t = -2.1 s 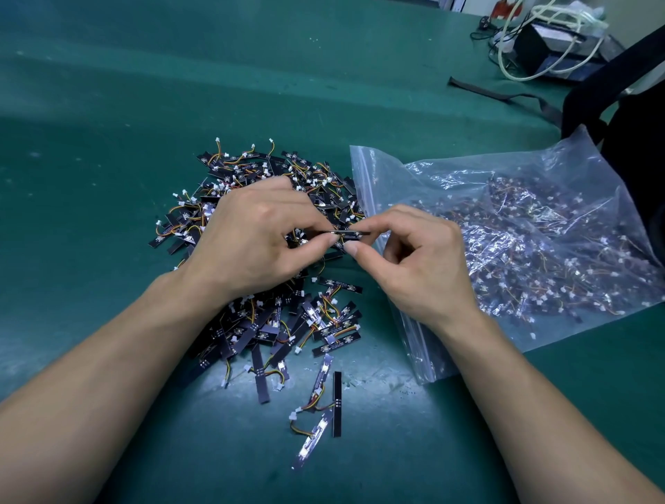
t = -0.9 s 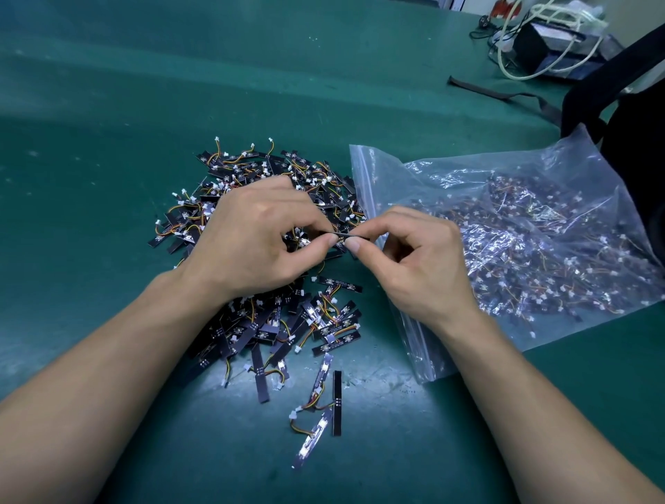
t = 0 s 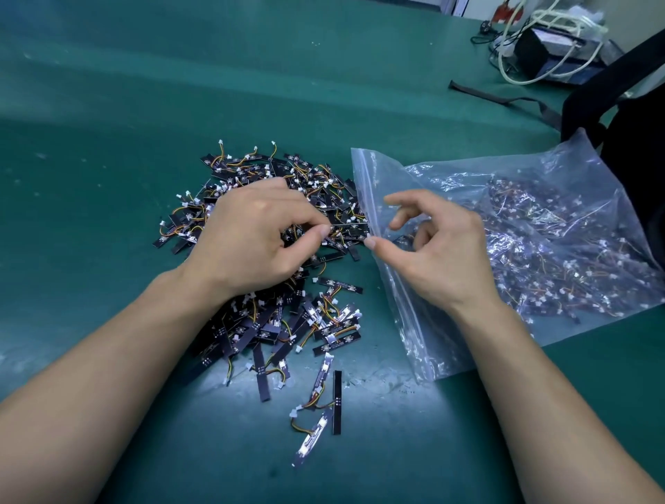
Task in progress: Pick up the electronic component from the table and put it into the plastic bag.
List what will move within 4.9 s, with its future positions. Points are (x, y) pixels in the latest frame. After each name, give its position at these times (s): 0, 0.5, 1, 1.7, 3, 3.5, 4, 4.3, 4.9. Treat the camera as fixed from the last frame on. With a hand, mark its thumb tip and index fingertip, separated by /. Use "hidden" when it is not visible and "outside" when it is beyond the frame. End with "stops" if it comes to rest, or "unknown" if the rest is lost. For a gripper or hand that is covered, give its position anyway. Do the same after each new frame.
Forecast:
black circuit strip with wires: (342, 225) (340, 228) (398, 203) hidden hidden hidden hidden hidden hidden
black circuit strip with wires: hidden hidden hidden hidden (344, 247) (350, 239) (350, 235) stops
clear plastic zip bag of components: (507, 250) (521, 250) (526, 249) (506, 252) stops
left hand: (324, 223)/(321, 232) (339, 224)/(319, 229) (393, 187)/(390, 208) (319, 202)/(300, 220) (337, 243)/(330, 248) (341, 241)/(336, 235) (341, 235)/(337, 232) (335, 225)/(328, 229) (337, 226)/(331, 226)
right hand: (368, 234)/(382, 200) (414, 218)/(407, 201) (432, 206)/(427, 186) (353, 250)/(355, 248) (352, 251)/(357, 247) (359, 242)/(362, 243) (363, 235)/(364, 234) (352, 242)/(357, 228) (362, 232)/(363, 231)

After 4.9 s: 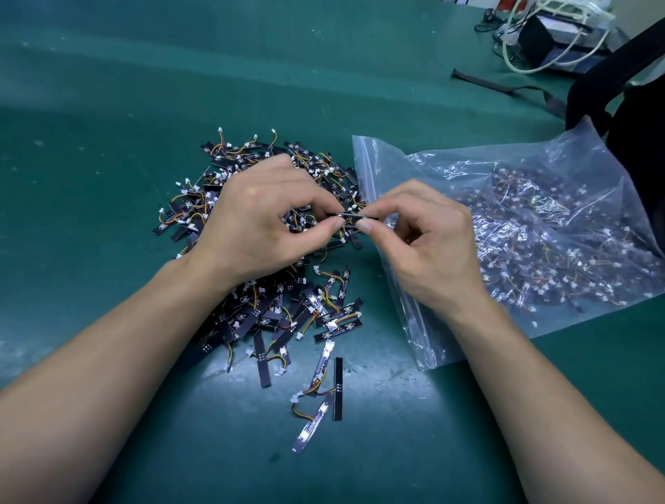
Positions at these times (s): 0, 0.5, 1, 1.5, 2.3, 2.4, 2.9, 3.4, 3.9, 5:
black circuit strip with wires: (352, 216) (354, 217) (352, 214) (351, 218) (350, 219) (349, 218) (350, 217) (353, 219) (350, 218) (334, 209)
left hand: (338, 211)/(332, 212) (338, 213)/(334, 210) (334, 211)/(327, 213) (334, 215)/(330, 214) (333, 215)/(327, 216) (333, 213)/(327, 216) (337, 217)/(332, 213) (337, 215)/(333, 216) (334, 214)/(330, 217) (324, 204)/(313, 212)
right hand: (363, 218)/(364, 217) (365, 218)/(366, 218) (360, 222)/(362, 209) (359, 221)/(361, 214) (357, 225)/(359, 218) (356, 226)/(358, 213) (363, 222)/(364, 222) (359, 223)/(362, 219) (354, 227)/(359, 216) (392, 225)/(379, 208)

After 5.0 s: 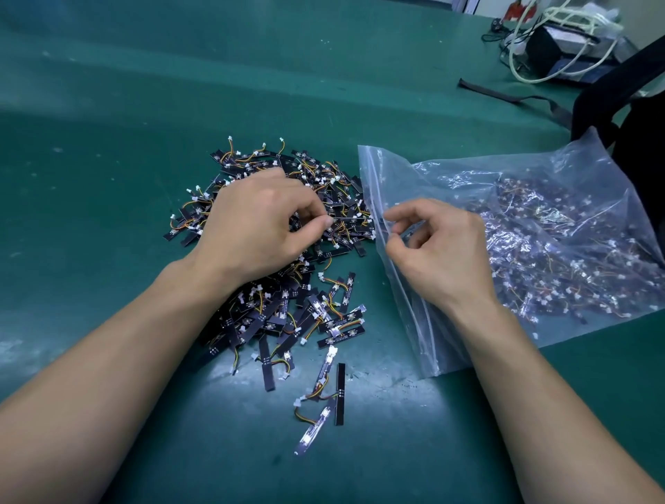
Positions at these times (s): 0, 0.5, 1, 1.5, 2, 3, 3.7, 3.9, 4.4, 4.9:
black circuit strip with wires: (339, 218) (394, 205) hidden hidden hidden hidden hidden hidden hidden hidden
black circuit strip with wires: hidden hidden hidden hidden (316, 239) (344, 235) (344, 231) (344, 232) (349, 226) (353, 229)
left hand: (329, 214)/(319, 221) (394, 191)/(381, 198) (387, 190)/(368, 188) (325, 204)/(314, 204) (322, 224)/(315, 225) (340, 220)/(330, 225) (330, 228)/(336, 215) (333, 228)/(328, 229) (341, 233)/(337, 223) (339, 226)/(335, 228)
right hand: (396, 234)/(383, 218) (423, 207)/(414, 188) (405, 219)/(395, 206) (378, 243)/(374, 232) (376, 237)/(376, 236) (347, 236)/(348, 238) (355, 237)/(355, 240) (356, 237)/(356, 237) (361, 230)/(361, 231) (358, 233)/(358, 225)

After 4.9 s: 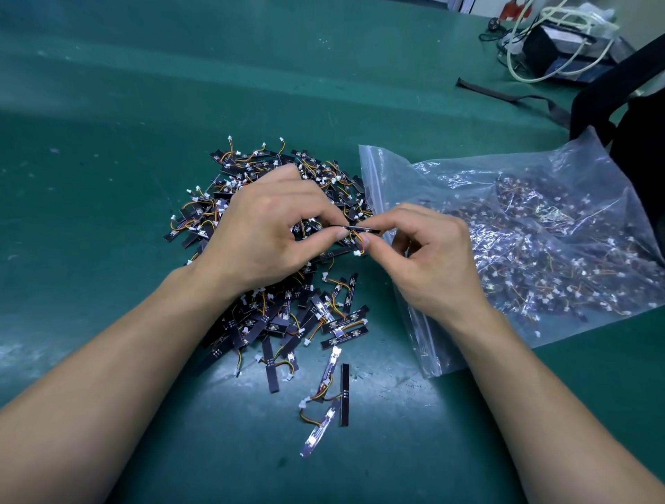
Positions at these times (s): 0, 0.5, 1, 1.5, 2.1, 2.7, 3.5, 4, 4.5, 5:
black circuit strip with wires: (356, 229) (355, 226) (354, 227) (354, 226) (354, 226) (355, 228) (355, 226) (355, 228) (356, 223) (339, 218)
left hand: (343, 226)/(338, 228) (340, 224)/(335, 226) (342, 230)/(340, 225) (342, 230)/(340, 223) (342, 228)/(337, 225) (342, 226)/(337, 227) (344, 229)/(340, 223) (343, 228)/(338, 228) (332, 216)/(323, 223) (326, 212)/(317, 219)
right hand: (362, 233)/(361, 225) (361, 238)/(362, 224) (366, 231)/(364, 229) (366, 231)/(364, 229) (365, 230)/(364, 227) (363, 231)/(361, 226) (365, 229)/(365, 229) (366, 230)/(365, 232) (368, 230)/(369, 221) (404, 226)/(394, 216)

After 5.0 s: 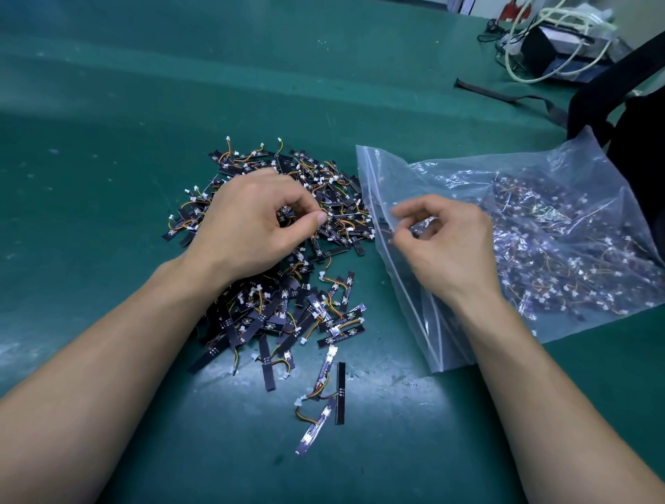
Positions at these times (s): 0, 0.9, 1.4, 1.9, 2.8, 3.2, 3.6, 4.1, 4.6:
black circuit strip with wires: (336, 217) (401, 200) hidden hidden hidden hidden hidden hidden hidden
black circuit strip with wires: hidden hidden hidden hidden (342, 259) (349, 234) stops
clear plastic zip bag of components: (513, 246) (533, 244) (514, 250) (508, 248) stops
left hand: (322, 211)/(314, 219) (399, 187)/(384, 202) (329, 199)/(324, 202) (330, 223)/(321, 228) (330, 220)/(325, 228) (339, 235)/(335, 231) (338, 231)/(332, 232) (340, 230)/(335, 232) (334, 230)/(329, 234)
right hand: (401, 226)/(391, 215) (442, 198)/(436, 178) (385, 232)/(378, 226) (351, 264)/(348, 259) (357, 258)/(364, 259) (366, 234)/(371, 238) (358, 238)/(362, 238) (354, 239)/(358, 230) (354, 241)/(357, 237)

